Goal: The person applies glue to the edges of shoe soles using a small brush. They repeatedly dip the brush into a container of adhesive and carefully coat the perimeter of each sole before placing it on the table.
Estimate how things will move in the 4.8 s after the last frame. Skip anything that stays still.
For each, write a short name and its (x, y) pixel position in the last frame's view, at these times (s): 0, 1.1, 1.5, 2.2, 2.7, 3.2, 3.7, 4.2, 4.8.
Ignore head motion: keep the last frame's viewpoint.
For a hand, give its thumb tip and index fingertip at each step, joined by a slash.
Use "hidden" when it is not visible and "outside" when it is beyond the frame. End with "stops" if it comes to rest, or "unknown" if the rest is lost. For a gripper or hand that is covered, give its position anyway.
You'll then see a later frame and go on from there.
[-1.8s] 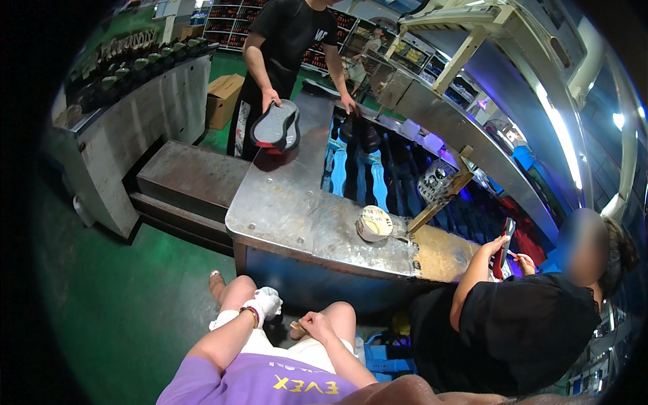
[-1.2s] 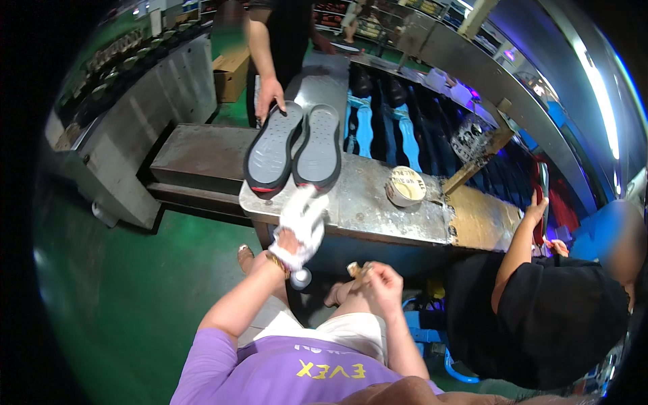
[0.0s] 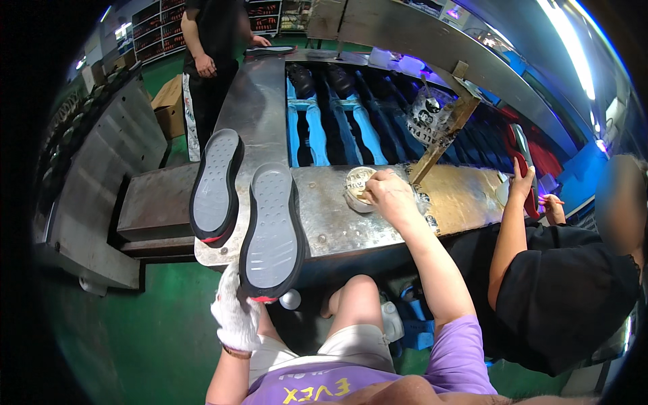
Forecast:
small glue brush: (366, 193) (340, 280) (311, 302) (317, 296) (312, 302) (320, 316) (324, 301) (322, 305) (328, 301)
grey and black shoe sole with red tab: (272, 231) (209, 207) (211, 215) (212, 227) (220, 223) (221, 228) (222, 226) stops
left hand: (238, 280)/(234, 263) (267, 289)/(249, 275) (273, 297)/(255, 281) (279, 300)/(269, 281) (272, 301)/(259, 283) (268, 299)/(254, 281) (272, 301)/(258, 280) (274, 303)/(257, 283) (278, 304)/(257, 283)
right hand: (366, 193)/(371, 190) (349, 286)/(357, 283) (317, 310)/(321, 309) (325, 298)/(330, 298) (320, 308)/(323, 305) (328, 323)/(331, 319) (332, 306)/(337, 304) (329, 310)/(333, 308) (334, 306)/(340, 304)

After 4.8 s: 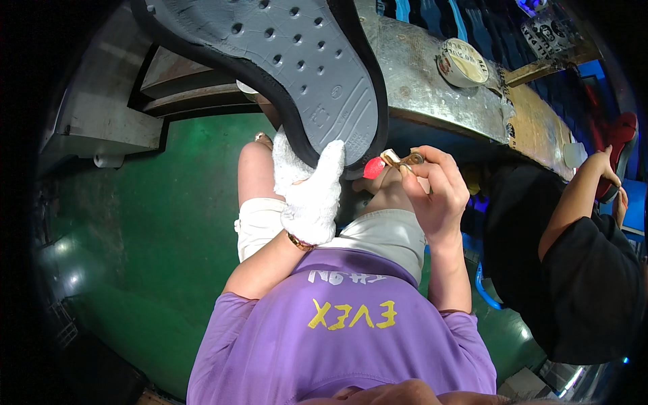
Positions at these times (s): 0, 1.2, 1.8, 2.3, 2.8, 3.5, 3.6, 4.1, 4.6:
small glue brush: (400, 161) (423, 185) (391, 213) (421, 191) (394, 211) (377, 198) (376, 197) (370, 192) (371, 191)
grey and black shoe sole with red tab: (283, 56) (503, 398) outside hidden hidden (566, 151) (570, 137) (629, 192) (629, 192)
grey and black shoe sole with red tab: hidden hidden hidden hidden (281, 9) (281, 9) (281, 9) (286, 9) (294, 75)
left hand: (339, 146)/(317, 116) (355, 159)/(333, 121) (358, 157)/(337, 118) (353, 158)/(328, 121) (358, 156)/(331, 114) (523, 157)/(515, 142) (520, 151)/(516, 126) (275, 67)/(269, 52) (253, 128)/(249, 117)
right hand: (405, 171)/(416, 169) (423, 198)/(434, 200) (392, 227)/(407, 224) (418, 204)/(432, 205) (396, 224)/(409, 222) (391, 197)/(392, 195) (390, 196)/(390, 195) (378, 188)/(381, 187) (378, 187)/(379, 190)

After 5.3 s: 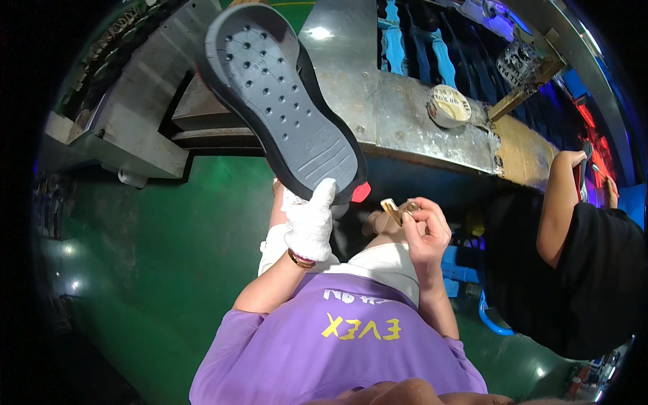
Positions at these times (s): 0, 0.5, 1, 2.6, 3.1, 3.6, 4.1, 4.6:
small glue brush: (398, 210) (375, 204) (393, 200) (396, 203) (381, 211) (388, 213) (390, 210) (375, 232)
grey and black shoe sole with red tab: (286, 106) (298, 112) (292, 115) (297, 120) (307, 123) (302, 122) (305, 122) (282, 119)
left hand: (332, 182)/(322, 162) (342, 207)/(330, 187) (342, 200)/(324, 180) (342, 198)/(333, 185) (345, 201)/(335, 187) (343, 204)/(334, 185) (346, 203)/(333, 186) (339, 201)/(330, 185)
right hand: (403, 216)/(409, 217) (378, 214)/(384, 212) (393, 210)/(401, 210) (398, 213)/(406, 215) (383, 222)/(391, 221) (390, 224)/(398, 223) (391, 222)/(398, 221) (376, 243)/(383, 240)

